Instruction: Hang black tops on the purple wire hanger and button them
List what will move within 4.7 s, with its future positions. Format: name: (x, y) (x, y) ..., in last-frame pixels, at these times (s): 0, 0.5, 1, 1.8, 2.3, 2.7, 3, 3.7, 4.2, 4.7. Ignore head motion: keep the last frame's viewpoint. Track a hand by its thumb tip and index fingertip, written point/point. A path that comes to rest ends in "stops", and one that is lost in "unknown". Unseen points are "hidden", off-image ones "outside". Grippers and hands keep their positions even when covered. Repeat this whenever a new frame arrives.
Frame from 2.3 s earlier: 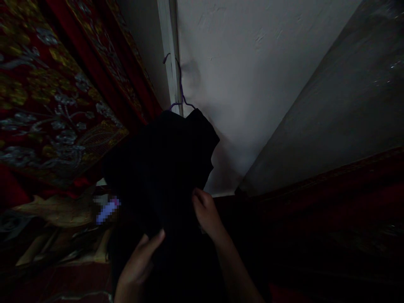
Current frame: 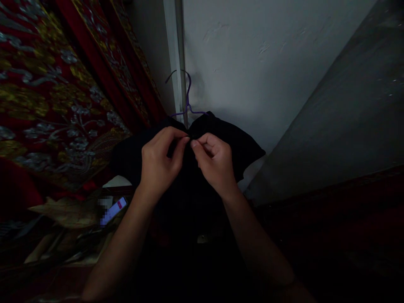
black top: (188, 181) (173, 176) (185, 200) (181, 233) (191, 215) (185, 200) (183, 203) (189, 197) (181, 205) (184, 201)
purple wire hanger: (188, 120) (188, 120) (188, 120) (188, 120) (188, 120) (188, 120) (188, 120) (188, 120) (199, 130) (199, 129)
left hand: (185, 137)/(186, 139) (97, 156)/(106, 153) unknown
right hand: (191, 140)/(193, 150) (182, 188)/(187, 196) (197, 202)/(196, 208) (181, 210)/(177, 204) (209, 160)/(200, 153) (200, 147)/(193, 141) (209, 155)/(204, 158) (230, 151)/(228, 152) (222, 156)/(220, 156) (220, 159)/(218, 158)

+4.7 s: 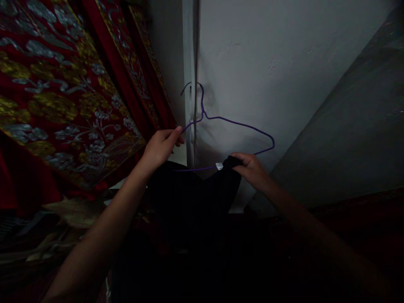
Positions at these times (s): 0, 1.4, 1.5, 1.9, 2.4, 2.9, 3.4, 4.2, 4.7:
black top: (191, 209) (196, 187) (197, 187) (211, 187) (217, 216) (167, 235) (185, 183) (186, 188) (177, 189)
purple wire hanger: (207, 137) (194, 133) (195, 133) (205, 127) (174, 148) (150, 200) (176, 130) (189, 133) (189, 133)
left hand: (183, 128)/(183, 144) (154, 136)/(155, 134) (151, 137)/(154, 135) (152, 130)/(147, 116) (183, 149)/(186, 144) (146, 206)/(150, 206) (124, 152)/(124, 142) (161, 200)/(158, 197) (158, 209)/(150, 205)

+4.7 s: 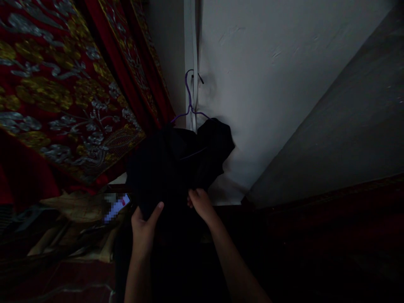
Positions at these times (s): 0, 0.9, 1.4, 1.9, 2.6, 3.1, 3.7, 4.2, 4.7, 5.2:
black top: (178, 181) (192, 180) (190, 180) (190, 180) (190, 175) (187, 174) (195, 181) (193, 176) (186, 179) (197, 224)
left hand: (160, 201)/(152, 197) (195, 206)/(193, 197) (195, 204)/(197, 202) (194, 203)/(196, 202) (193, 202)/(195, 203) (184, 191)/(185, 190) (188, 139)/(190, 140) (192, 137)/(193, 137) (127, 183)/(131, 187) (185, 191)/(185, 191)
right hand: (187, 186)/(190, 200) (197, 198)/(194, 207) (198, 190)/(194, 199) (195, 198)/(197, 202) (198, 179)/(203, 184) (194, 136)/(198, 140) (188, 138)/(194, 146) (191, 145)/(195, 151) (199, 193)/(203, 199) (199, 215)/(203, 198)

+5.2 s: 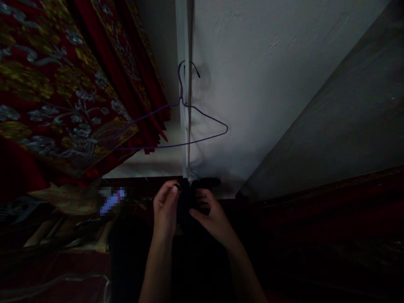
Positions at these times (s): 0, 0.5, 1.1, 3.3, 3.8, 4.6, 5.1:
black top: (188, 217) (197, 218) (191, 196) (196, 179) (197, 171) (181, 190) (169, 216)
purple wire hanger: (177, 123) (177, 123) (177, 123) (180, 118) (178, 117) (147, 122) (148, 177)
left hand: (176, 186)/(177, 185) (187, 206)/(191, 193) (162, 206)/(166, 209) (146, 119)/(147, 117) (147, 122)/(148, 120) (162, 103)/(163, 113) (190, 139)/(218, 138)
right hand: (191, 208)/(195, 192) (194, 188)/(197, 195) (209, 137)/(209, 143) unknown

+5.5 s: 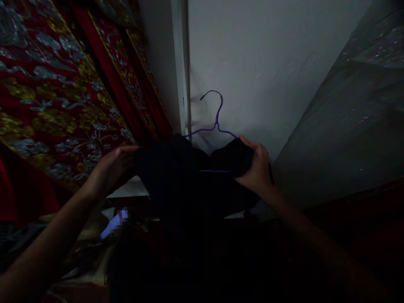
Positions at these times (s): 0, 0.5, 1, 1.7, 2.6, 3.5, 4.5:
black top: (202, 194) (198, 199) (173, 192) (190, 195) (188, 195) (188, 190) (189, 192)
purple wire hanger: (216, 141) (186, 145) stops
left hand: (127, 149)/(139, 148) (157, 195)/(154, 190) (159, 213)/(154, 206) (192, 225)/(191, 218) (189, 223)/(190, 225) (186, 221)/(187, 224) (182, 156)/(189, 148)
right hand: (229, 168)/(238, 134) (221, 179)/(219, 152) (186, 197)/(186, 212) (192, 216)/(195, 229) (191, 218)/(186, 226) (189, 178)/(183, 183) (189, 156)/(183, 165)

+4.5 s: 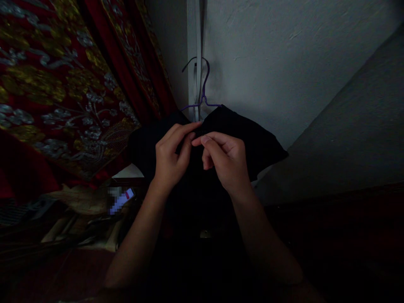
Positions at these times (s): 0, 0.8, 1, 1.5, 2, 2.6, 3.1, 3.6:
black top: (201, 177) (190, 177) (197, 188) (201, 222) (210, 230) (197, 199) (199, 198) (196, 191)
right hand: (202, 135)/(194, 147) (194, 200)/(187, 209) (205, 204)/(199, 213) (197, 213)/(199, 191) (217, 191)/(210, 195) (213, 146)/(210, 148) (228, 153)/(228, 155) (228, 150)/(231, 152)

